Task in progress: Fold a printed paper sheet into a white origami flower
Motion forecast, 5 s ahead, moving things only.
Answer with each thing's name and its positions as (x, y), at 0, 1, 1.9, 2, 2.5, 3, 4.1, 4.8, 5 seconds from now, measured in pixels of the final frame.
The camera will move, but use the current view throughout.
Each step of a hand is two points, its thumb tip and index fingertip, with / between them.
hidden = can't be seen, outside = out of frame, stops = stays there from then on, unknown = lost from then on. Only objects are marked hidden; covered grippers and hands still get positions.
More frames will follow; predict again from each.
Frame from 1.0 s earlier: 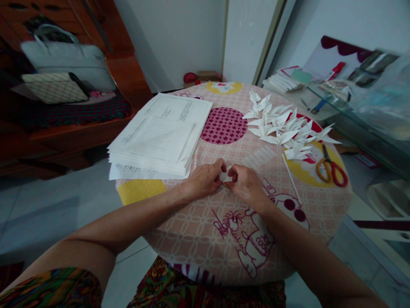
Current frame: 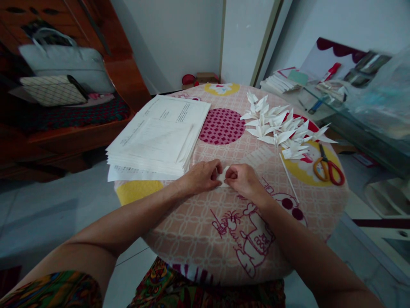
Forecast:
small folded white paper: (224, 176) (226, 177) (232, 173) (232, 173) (231, 172) (231, 172) (230, 176) stops
left hand: (217, 182)/(220, 175) (221, 177)/(220, 170) (234, 171)/(227, 171) (235, 171)/(227, 171) (234, 170)/(227, 172) (234, 169)/(229, 172) (226, 174)/(230, 164) (221, 188)/(232, 187) (222, 188)/(234, 186)
right hand: (227, 180)/(226, 181) (234, 181)/(237, 176) (238, 172)/(239, 170) (238, 172)/(239, 170) (238, 173)/(233, 162) (238, 172)/(232, 161) (237, 179)/(233, 158) (238, 183)/(238, 179) (239, 181)/(239, 177)

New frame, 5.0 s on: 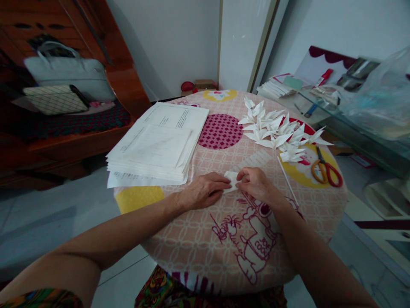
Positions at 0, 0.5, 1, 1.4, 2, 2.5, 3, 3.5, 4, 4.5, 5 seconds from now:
small folded white paper: (231, 181) (231, 181) (231, 181) (229, 168) (230, 168) (228, 173) (227, 172) (226, 172) (228, 171) (222, 173) (220, 174)
left hand: (222, 192)/(233, 190) (224, 191)/(235, 171) (232, 189)/(237, 171) (235, 176)/(233, 167) (235, 169)/(226, 167) (234, 169)/(230, 168) (231, 167)/(225, 170) (230, 169)/(225, 170) (230, 168)/(225, 171) (229, 168)/(227, 170) (224, 163)/(219, 170)
right hand: (238, 185)/(238, 181) (241, 177)/(239, 175) (239, 178)/(242, 175) (238, 166)/(237, 169) (237, 167)/(235, 165) (235, 170)/(230, 166) (234, 171)/(227, 165) (233, 171)/(227, 166) (232, 169)/(226, 171) (233, 174)/(224, 164) (236, 176)/(223, 165)

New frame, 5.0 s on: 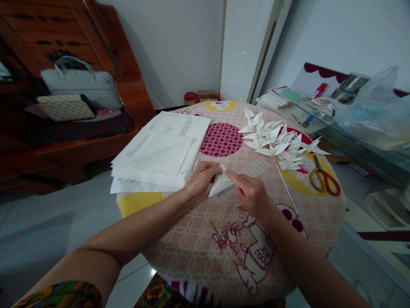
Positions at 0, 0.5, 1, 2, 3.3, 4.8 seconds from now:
small folded white paper: (221, 181) (224, 177) (227, 180) (223, 180) (230, 192) (231, 184)
left hand: (225, 171)/(221, 177) (227, 166)/(220, 178) (230, 169)/(222, 182) (228, 165)/(221, 176) (225, 181)/(222, 181) (223, 172)/(225, 172)
right hand: (237, 183)/(224, 172) (242, 172)/(234, 171) (233, 178)/(234, 184) (238, 179)/(241, 185) (236, 183)/(239, 187) (241, 177)/(243, 182)

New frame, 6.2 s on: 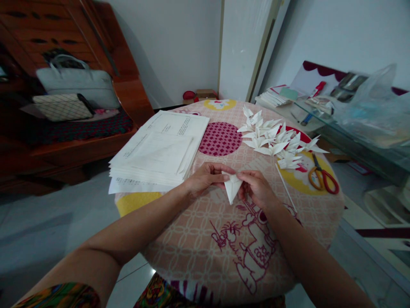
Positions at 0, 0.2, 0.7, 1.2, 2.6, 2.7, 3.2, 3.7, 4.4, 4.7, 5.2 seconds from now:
small folded white paper: (233, 187) (232, 186) (230, 182) (231, 185) (231, 183) (231, 183) (229, 181) (229, 174) (229, 176) (230, 180) (232, 184)
left hand: (232, 178)/(235, 173) (230, 177)/(233, 171) (229, 172)/(231, 170) (232, 176)/(232, 179) (220, 180)/(222, 179) (220, 180)/(222, 180) (219, 175)/(221, 174) (223, 175)/(223, 173) (218, 171)/(225, 164) (219, 174)/(227, 166) (222, 177)/(230, 171)
right hand: (236, 174)/(236, 183) (237, 172)/(236, 181) (237, 175)/(233, 171) (236, 174)/(235, 177) (238, 177)/(235, 175) (237, 178)/(235, 175) (237, 175)/(235, 174) (246, 165)/(241, 173) (240, 172)/(237, 170) (234, 179)/(233, 173) (232, 180)/(231, 174)

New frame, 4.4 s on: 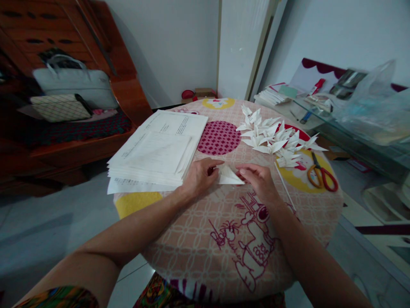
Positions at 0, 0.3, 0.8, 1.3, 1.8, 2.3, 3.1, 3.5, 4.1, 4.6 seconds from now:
small folded white paper: (228, 175) (229, 179) (230, 183) (230, 183) (230, 181) (228, 184) (227, 185) (226, 180) (227, 173) (232, 170)
left hand: (216, 170)/(223, 163) (218, 173)/(225, 165) (220, 176)/(229, 170) (220, 176)/(229, 170) (218, 175)/(224, 172) (216, 179)/(222, 179) (215, 181)/(221, 181) (215, 174)/(220, 174) (217, 168)/(219, 167) (220, 171)/(223, 165)
right hand: (239, 171)/(235, 169) (233, 178)/(232, 172) (230, 179)/(230, 173) (233, 176)/(229, 176) (236, 184)/(230, 173) (240, 188)/(232, 173) (242, 187)/(228, 173) (241, 182)/(226, 170) (239, 181)/(231, 170) (239, 174)/(235, 167)

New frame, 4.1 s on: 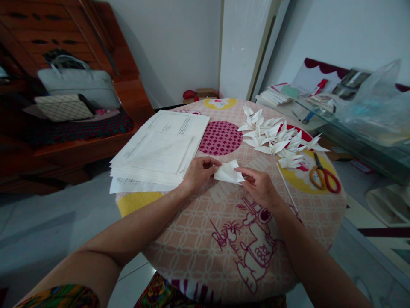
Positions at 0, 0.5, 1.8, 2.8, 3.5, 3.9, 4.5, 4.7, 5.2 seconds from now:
small folded white paper: (229, 173) (233, 171) (235, 173) (231, 175) (234, 181) (234, 182) (238, 185) (236, 186) (238, 189)
left hand: (219, 169)/(221, 167) (222, 171)/(224, 165) (229, 181)/(227, 162) (229, 177)/(227, 171) (230, 182)/(233, 178) (231, 181)/(228, 175) (227, 178)/(228, 173) (228, 180)/(228, 178) (230, 185)/(229, 185)
right hand: (241, 181)/(233, 170) (241, 174)/(237, 167) (236, 182)/(235, 174) (233, 184)/(230, 170) (229, 181)/(230, 183) (230, 181)/(231, 182) (232, 182)/(232, 175) (230, 184)/(232, 177) (233, 181)/(234, 179)

